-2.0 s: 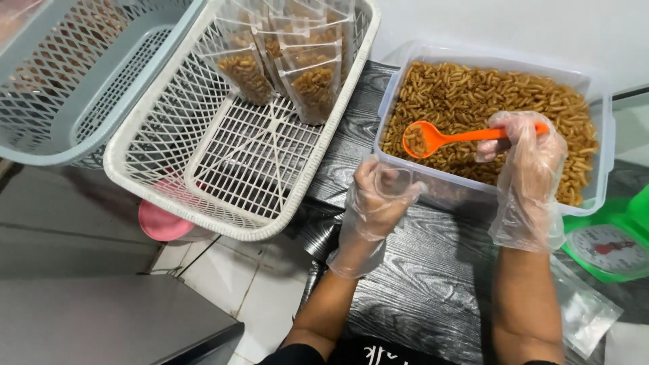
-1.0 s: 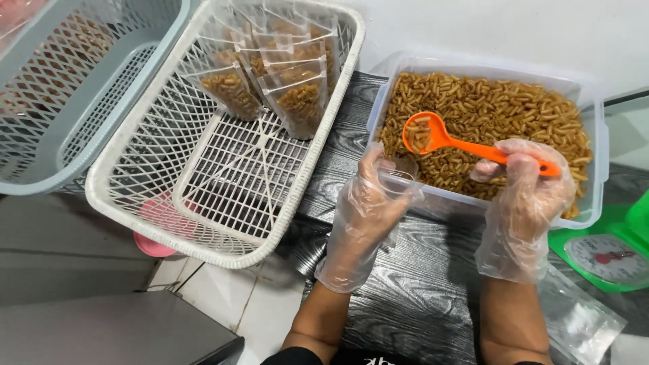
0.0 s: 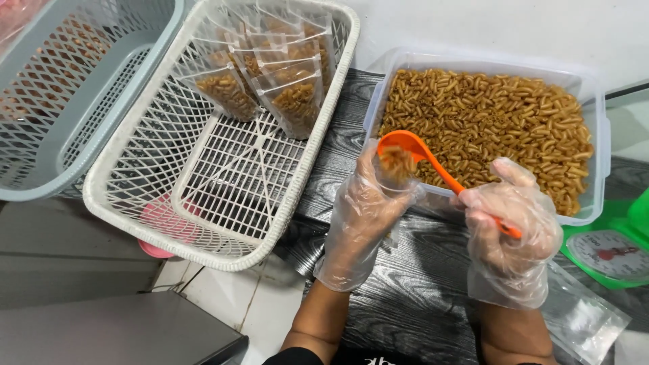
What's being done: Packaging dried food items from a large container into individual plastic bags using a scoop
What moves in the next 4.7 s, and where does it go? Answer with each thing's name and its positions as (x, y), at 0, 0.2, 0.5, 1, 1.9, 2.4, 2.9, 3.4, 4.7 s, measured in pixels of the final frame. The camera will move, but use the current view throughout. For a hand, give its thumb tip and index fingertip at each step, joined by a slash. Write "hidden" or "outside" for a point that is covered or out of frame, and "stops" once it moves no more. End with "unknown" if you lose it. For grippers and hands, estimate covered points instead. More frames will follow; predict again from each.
orange plastic scoop: (442, 172) (435, 172) (453, 146) (439, 178) (467, 138) (445, 168) (448, 155) (445, 180) (463, 152)
right hand: (485, 210)/(469, 198) (472, 223)/(457, 207) (487, 197)/(474, 175) (457, 180)/(447, 175) (541, 139)/(528, 145) (504, 205)/(487, 192) (478, 158)/(456, 156) (468, 182)/(459, 180) (538, 165)/(532, 160)

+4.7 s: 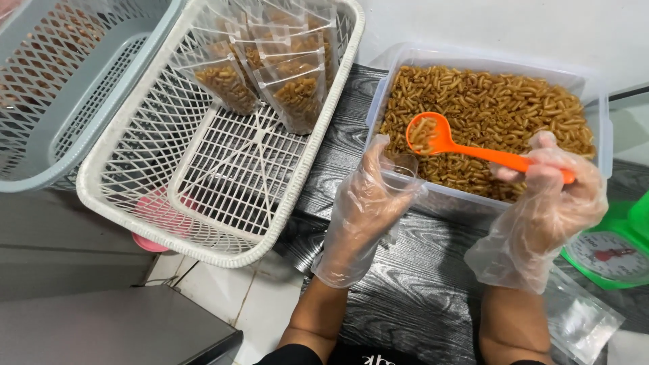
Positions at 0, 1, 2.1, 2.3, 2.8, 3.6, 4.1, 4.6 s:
orange plastic scoop: (471, 151) (441, 171) (469, 182) (470, 182) (432, 179) (481, 142) (448, 168) (457, 152)
right hand: (547, 165)/(541, 160) (499, 234)/(482, 222) (506, 179)/(502, 180) (501, 177)/(501, 177) (449, 181)/(446, 175) (561, 145)/(541, 155) (514, 208)/(491, 206) (491, 164)/(481, 154)

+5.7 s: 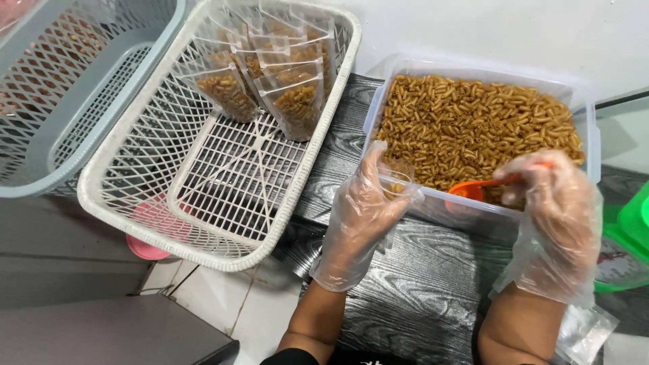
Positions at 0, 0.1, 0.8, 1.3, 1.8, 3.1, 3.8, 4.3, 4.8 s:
orange plastic scoop: (488, 182) (497, 182) (481, 153) (438, 176) (470, 149) (487, 176) (449, 170) (459, 158) (444, 188)
right hand: (530, 160)/(509, 173) (549, 157)/(531, 167) (559, 153)/(545, 154) (494, 244)/(470, 231) (520, 184)/(496, 172) (553, 142)/(543, 144) (495, 246)/(499, 218) (497, 214)/(498, 200) (476, 180)/(462, 183)

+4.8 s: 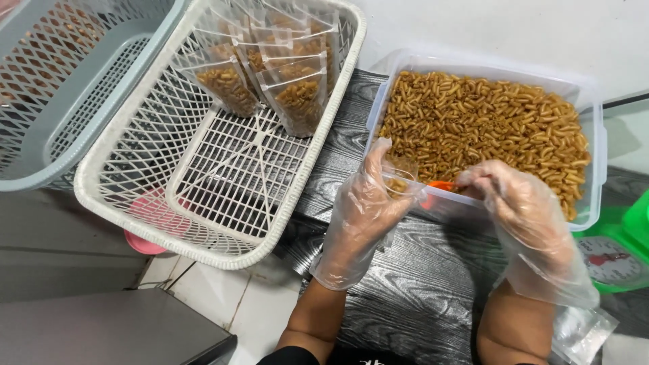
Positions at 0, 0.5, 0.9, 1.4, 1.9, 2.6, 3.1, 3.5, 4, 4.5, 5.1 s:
orange plastic scoop: (448, 187) (503, 183) (498, 172) (482, 157) (446, 178) (459, 170) (420, 171) (470, 184) (485, 184) (478, 175) (478, 151)
right hand: (481, 179)/(466, 182) (560, 158)/(542, 156) (571, 139)/(562, 144) (582, 183)/(565, 170) (491, 236)/(485, 233) (503, 239)/(492, 228) (462, 180)/(436, 169) (503, 183)/(486, 177) (526, 166)/(514, 160) (509, 153)/(494, 161) (549, 178)/(537, 168)

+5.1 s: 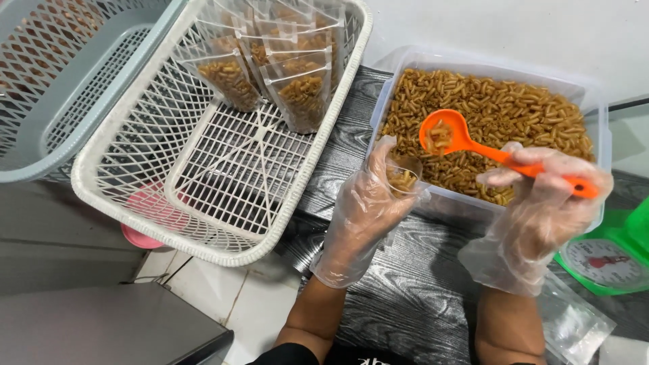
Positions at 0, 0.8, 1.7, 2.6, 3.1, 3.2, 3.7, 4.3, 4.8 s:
orange plastic scoop: (487, 152) (492, 159) (453, 167) (513, 175) (493, 165) (481, 173) (481, 171) (476, 185) (428, 194)
clear plastic zip pouch: (404, 179) (402, 180) (408, 188) (410, 188) (412, 187) (411, 187) (406, 183) (414, 212) (417, 240)
left hand: (422, 187)/(394, 138) (427, 192)/(393, 139) (436, 203)/(402, 145) (435, 200)/(403, 144) (436, 198)/(402, 143) (434, 198)/(398, 143) (435, 200)/(395, 141) (447, 229)/(402, 171) (440, 261)/(395, 213)
right hand: (559, 181)/(546, 170) (525, 188)/(498, 182) (471, 171)/(462, 167) (583, 146)/(586, 146) (559, 217)/(548, 196) (529, 247)/(526, 211) (541, 230)/(516, 247) (531, 185)/(524, 176) (512, 227)/(498, 226)

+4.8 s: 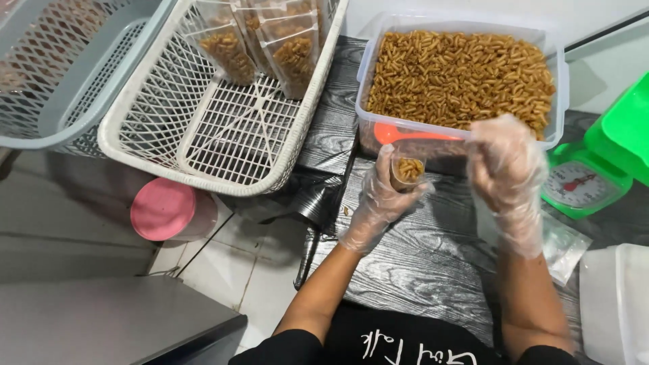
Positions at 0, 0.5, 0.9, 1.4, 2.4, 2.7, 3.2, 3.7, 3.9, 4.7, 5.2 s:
clear plastic zip pouch: (408, 171) (400, 174) (390, 186) (355, 171) (404, 194) (435, 156) (451, 150) (443, 156) (439, 161) (419, 210) (459, 145)
left hand: (429, 188)/(385, 148) (419, 204)/(390, 148) (413, 223)/(410, 170) (389, 193)/(366, 152) (425, 195)/(419, 161) (442, 114)/(452, 114) (453, 111)/(457, 115) (461, 130)/(455, 114) (460, 153)/(450, 112) (452, 221)/(448, 191) (466, 122)/(481, 131)
right hand: (483, 135)/(470, 133) (413, 180)/(410, 174) (408, 183)/(405, 180) (346, 207)/(352, 203) (490, 105)/(488, 80) (494, 137)/(492, 123) (498, 153)/(494, 143) (488, 157)/(488, 149) (485, 160)/(483, 142) (442, 201)/(443, 199) (481, 120)/(475, 126)

